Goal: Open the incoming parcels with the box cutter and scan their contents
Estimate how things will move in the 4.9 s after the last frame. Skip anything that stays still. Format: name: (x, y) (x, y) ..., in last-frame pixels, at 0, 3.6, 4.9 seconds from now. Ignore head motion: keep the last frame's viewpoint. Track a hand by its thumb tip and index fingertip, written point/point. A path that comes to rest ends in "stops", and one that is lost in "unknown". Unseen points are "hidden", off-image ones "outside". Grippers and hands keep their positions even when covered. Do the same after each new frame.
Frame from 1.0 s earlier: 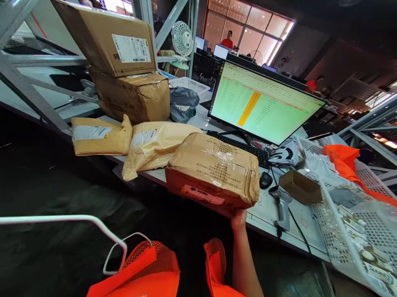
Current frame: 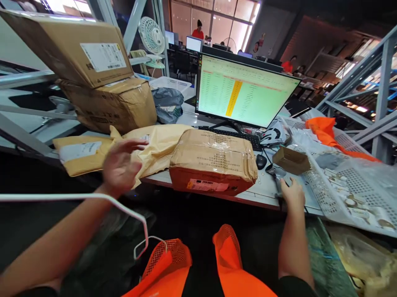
left hand: (148, 158)/(148, 141) (210, 146)/(210, 139) (210, 143)/(210, 137)
right hand: (279, 180)/(285, 180) (229, 146)/(230, 142) (219, 142)/(219, 139)

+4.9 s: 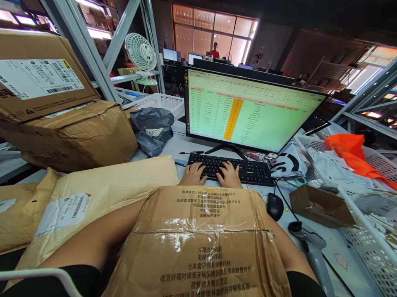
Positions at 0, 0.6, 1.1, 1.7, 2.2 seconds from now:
left hand: (205, 176)/(205, 166) (203, 172)/(202, 164) (205, 170)/(204, 164) (204, 170)/(203, 164) (205, 163)/(201, 164)
right hand: (217, 174)/(217, 168) (220, 171)/(220, 165) (249, 184)/(250, 176) (245, 182)/(252, 175) (247, 184)/(247, 178)

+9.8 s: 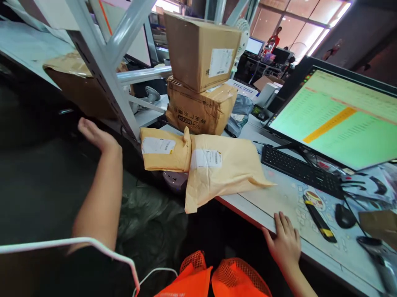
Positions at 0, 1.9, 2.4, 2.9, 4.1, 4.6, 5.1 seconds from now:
large pale yellow padded envelope: (223, 169) (223, 169) (270, 210) (267, 208) (258, 206) (280, 141) (258, 195)
gray handheld barcode scanner: (381, 260) hidden outside outside outside stops
black and yellow box cutter: (319, 219) (319, 219) (319, 219) (319, 219) (317, 216) (339, 218) (332, 215)
left hand: (98, 123)/(102, 116) outside (287, 221)/(281, 211) (275, 208)/(273, 206) (240, 248)/(246, 243) (312, 126)/(296, 105) (315, 154)/(298, 158)

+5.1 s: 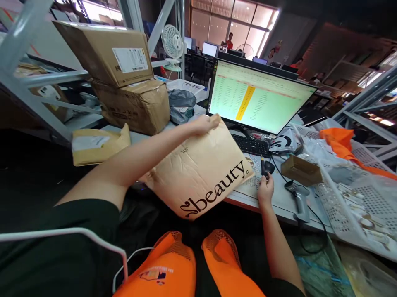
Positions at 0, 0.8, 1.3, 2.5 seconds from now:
large pale yellow padded envelope: (198, 169) (202, 185) (211, 147) (205, 156)
black and yellow box cutter: (250, 166) (236, 163) (262, 149) (269, 169)
left hand: (218, 123)/(210, 129) (192, 154)/(185, 158) (205, 118)/(193, 124) (232, 130)/(218, 132)

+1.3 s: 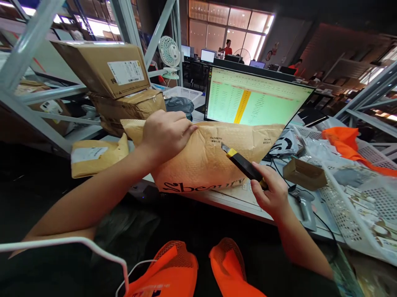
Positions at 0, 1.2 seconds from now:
large pale yellow padded envelope: (205, 155) (201, 164)
black and yellow box cutter: (244, 166) (265, 178)
left hand: (196, 127)/(185, 133) (227, 136)/(214, 139)

